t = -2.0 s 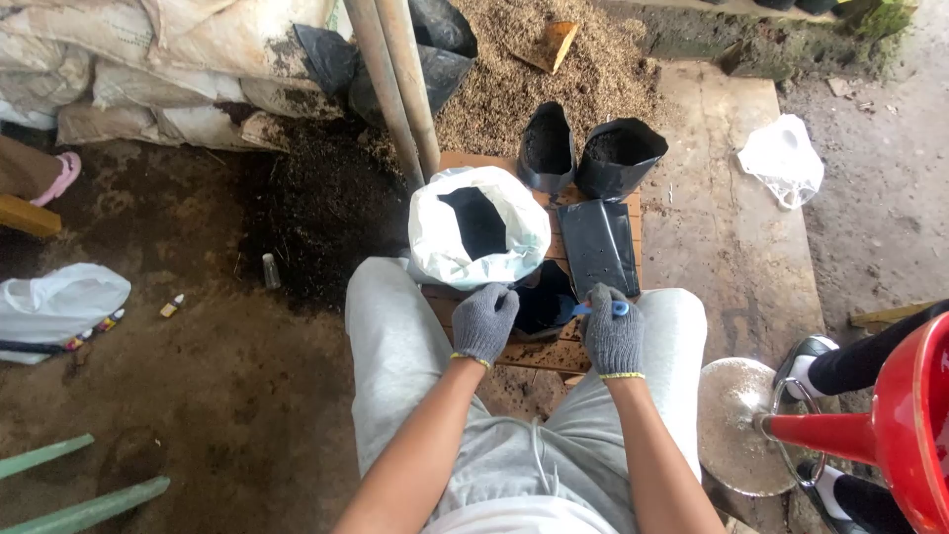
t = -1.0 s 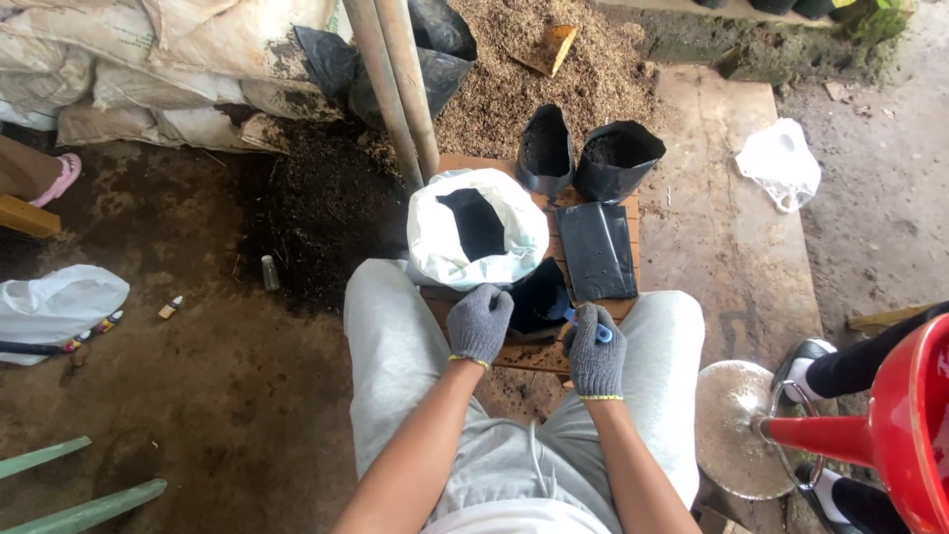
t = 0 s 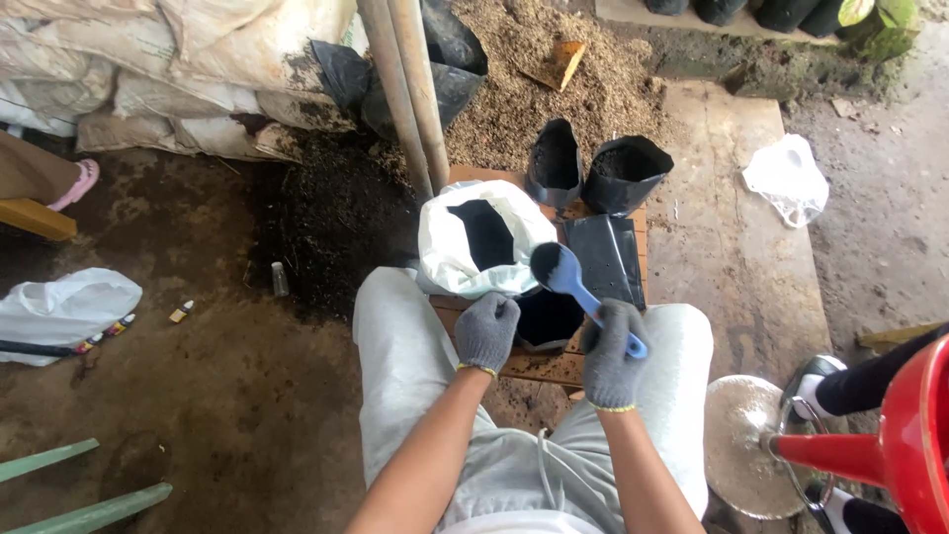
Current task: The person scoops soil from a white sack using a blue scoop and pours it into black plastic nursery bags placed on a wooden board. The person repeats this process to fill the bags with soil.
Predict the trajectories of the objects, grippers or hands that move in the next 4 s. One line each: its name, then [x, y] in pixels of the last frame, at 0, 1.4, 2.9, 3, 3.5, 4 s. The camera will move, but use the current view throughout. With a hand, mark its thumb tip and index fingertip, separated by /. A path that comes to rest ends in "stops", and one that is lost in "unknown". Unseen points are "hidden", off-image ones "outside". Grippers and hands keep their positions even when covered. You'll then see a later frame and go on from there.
blue plastic scoop: [580, 292] [571, 258] [588, 346] [587, 345] [579, 345] [588, 340]
left hand: [511, 299]/[505, 317] [514, 300]/[505, 319] [524, 329]/[518, 325] [521, 319]/[513, 325] [522, 314]/[505, 312] [535, 309]/[537, 293]
right hand: [602, 306]/[590, 315] [630, 253]/[596, 252] [621, 335]/[595, 345] [612, 334]/[591, 345] [586, 341]/[571, 340] [594, 336]/[583, 333]

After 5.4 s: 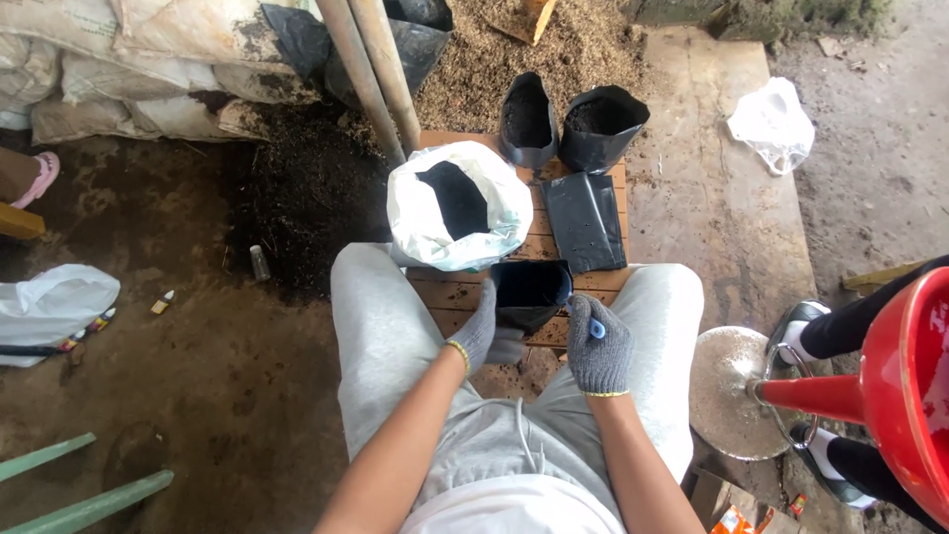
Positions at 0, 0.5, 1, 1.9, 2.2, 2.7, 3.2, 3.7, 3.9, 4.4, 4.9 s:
blue plastic scoop: [575, 309] [574, 315] [583, 315] [569, 284] [577, 287] [577, 300] [581, 297] [579, 298] [573, 291] [575, 279] [571, 281]
black plastic nursery bag: [529, 294] [539, 276] [543, 271] [541, 276] [543, 275] [542, 279] [542, 274] [541, 263] stops
left hand: [505, 282]/[507, 308] [506, 268]/[502, 267] [538, 306]/[539, 296] [535, 307]/[529, 278] [525, 297]/[519, 291] [516, 285]/[508, 294] [550, 321]/[545, 323] [542, 296]/[521, 317] [542, 295]/[538, 273] [535, 290]/[522, 293] [528, 276]/[510, 295]
right hand: [580, 298]/[568, 300] [579, 305]/[567, 305] [581, 305]/[574, 301] [592, 274]/[571, 283] [601, 277]/[580, 285] [602, 283]/[580, 298] [600, 286]/[584, 296] [596, 287]/[583, 291] [583, 289]/[582, 289] [582, 265]/[587, 272] [580, 267]/[575, 283]

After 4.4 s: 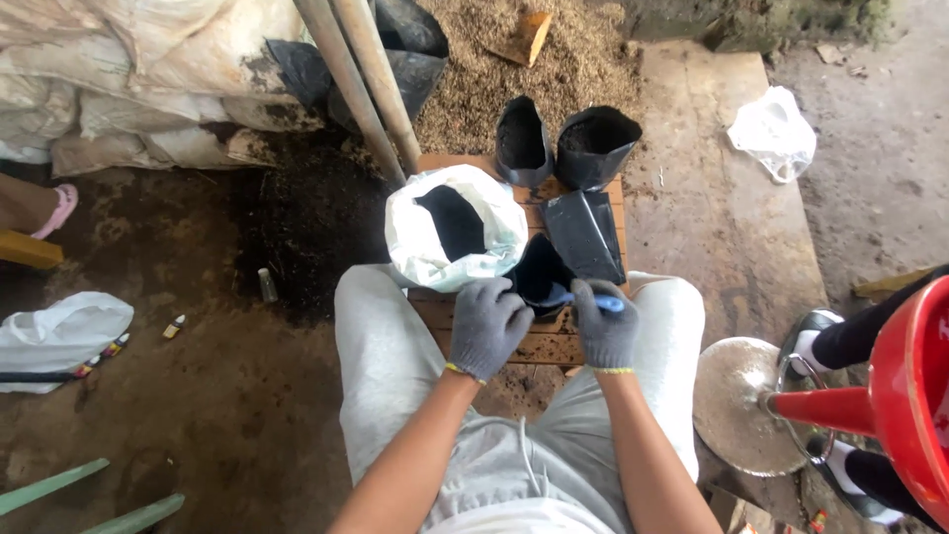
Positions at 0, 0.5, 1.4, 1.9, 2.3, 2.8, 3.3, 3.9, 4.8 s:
blue plastic scoop: [571, 298] [566, 300] [566, 299] [572, 285] [571, 296] [572, 299] [572, 308] [569, 304] [569, 243]
left hand: [531, 309]/[518, 313] [524, 295]/[507, 314] [545, 319]/[537, 291] [540, 303]/[528, 305] [529, 307]/[513, 291] [500, 293]/[497, 307] [539, 320]/[534, 293] [512, 300]/[498, 319] [505, 297]/[502, 311]
right hand: [576, 284]/[582, 291] [575, 286]/[571, 301] [585, 275]/[577, 297] [580, 254]/[579, 281] [589, 277]/[580, 291] [587, 286]/[575, 305] [589, 290]/[582, 313] [584, 293]/[571, 309] [596, 267]/[583, 247]

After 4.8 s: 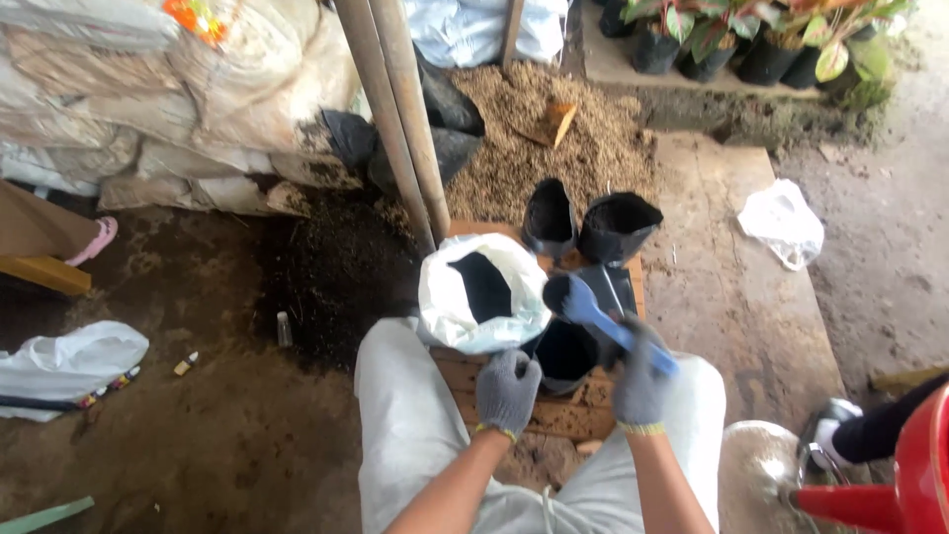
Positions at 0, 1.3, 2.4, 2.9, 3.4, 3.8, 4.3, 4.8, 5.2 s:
blue plastic scoop: [601, 319] [528, 301] [574, 303] [622, 356] [587, 380] [595, 374] stops
right hand: [626, 344]/[614, 324] [545, 284]/[531, 292] [620, 287]/[593, 292] [667, 345]/[644, 349] [586, 381]/[581, 372] [582, 387]/[578, 374] [590, 376]/[587, 372] [609, 357]/[597, 365] [616, 360]/[605, 367]

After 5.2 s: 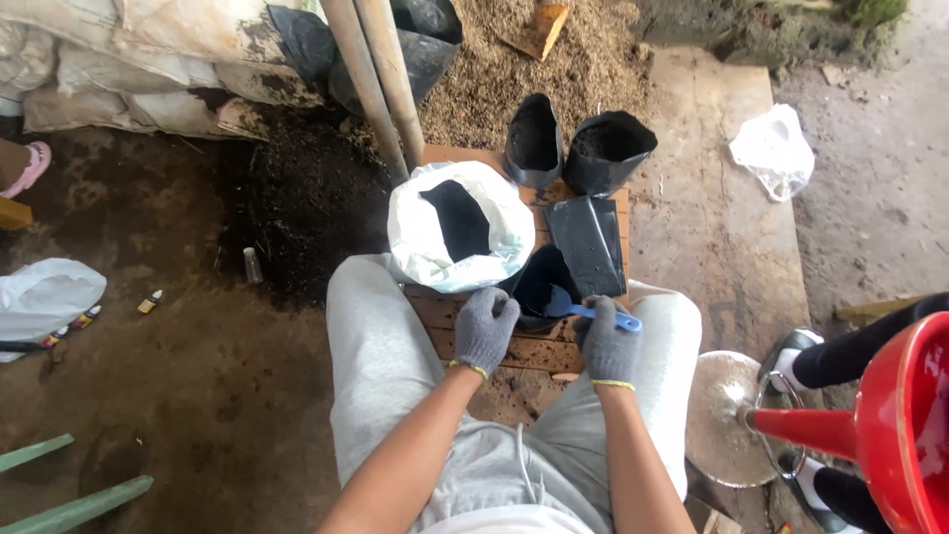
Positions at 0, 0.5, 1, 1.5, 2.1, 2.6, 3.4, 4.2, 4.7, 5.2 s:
blue plastic scoop: [578, 310] [539, 247] [488, 248] [517, 239] [608, 299] [568, 311] [574, 316] [577, 318] [573, 316] [565, 309]
black plastic nursery bag: [540, 291] [530, 300] [526, 310] [529, 301] [540, 294] stops
right hand: [598, 296]/[586, 303] [554, 242]/[547, 244] [490, 233]/[484, 244] [562, 217]/[529, 229] [683, 294]/[634, 294] [587, 298]/[565, 310] [590, 306]/[569, 311] [575, 316]/[568, 312] [561, 318]/[560, 314] [557, 318]/[556, 321]

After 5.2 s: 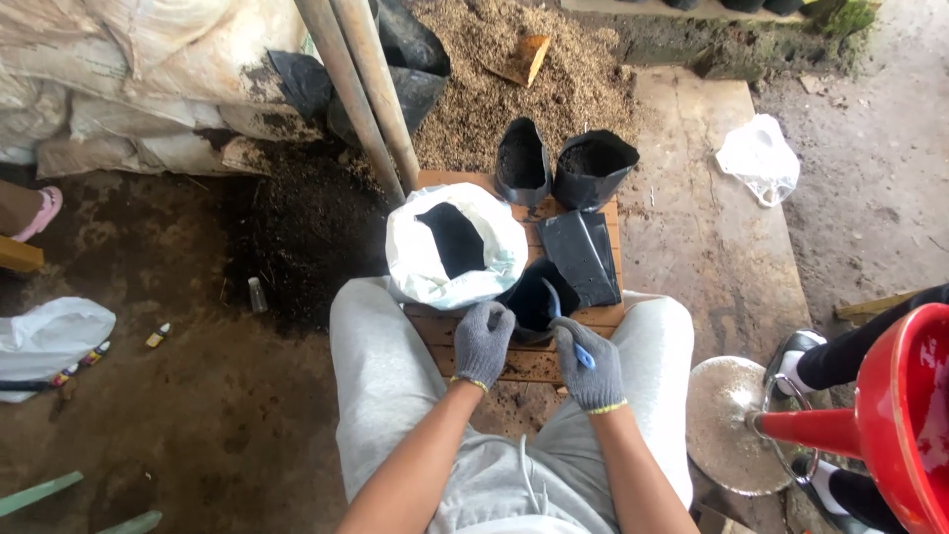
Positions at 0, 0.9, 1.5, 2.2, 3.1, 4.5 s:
left hand: [510, 310]/[506, 317] [521, 314]/[508, 320] [534, 325]/[517, 318] [534, 317]/[525, 325] [512, 315]/[508, 306] [507, 312]/[506, 303]
right hand: [551, 327]/[551, 329] [591, 305]/[567, 318] [593, 309]/[575, 324] [569, 284]/[572, 304] [579, 299]/[566, 319] [594, 299]/[582, 306]

